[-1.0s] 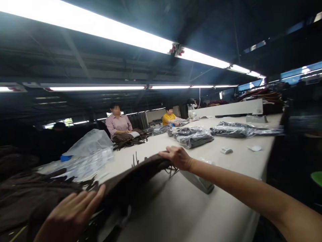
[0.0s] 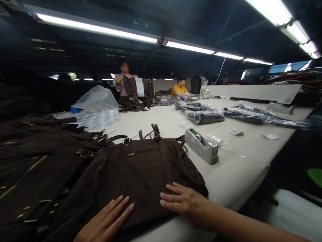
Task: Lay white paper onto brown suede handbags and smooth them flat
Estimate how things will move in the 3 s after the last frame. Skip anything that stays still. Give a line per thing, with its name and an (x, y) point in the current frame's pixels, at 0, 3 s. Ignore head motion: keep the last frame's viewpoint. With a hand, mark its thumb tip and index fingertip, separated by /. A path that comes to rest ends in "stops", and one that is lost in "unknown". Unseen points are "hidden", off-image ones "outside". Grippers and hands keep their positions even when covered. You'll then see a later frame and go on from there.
right hand: (180, 214)/(159, 205) (187, 183)/(196, 173)

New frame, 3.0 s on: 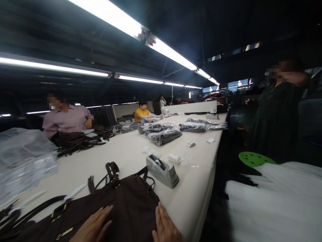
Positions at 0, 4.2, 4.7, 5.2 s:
brown suede handbag: (108, 216) (115, 200) (115, 205) (115, 210)
right hand: (154, 227)/(158, 210) (130, 186)/(133, 180) (138, 182)/(138, 180) (138, 188)/(141, 189)

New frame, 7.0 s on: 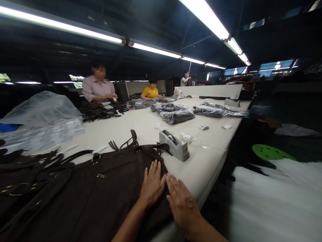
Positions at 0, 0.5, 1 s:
brown suede handbag: (112, 194) (112, 194) (99, 206)
left hand: (165, 176)/(160, 164) (61, 222)/(63, 201) (33, 228)/outside

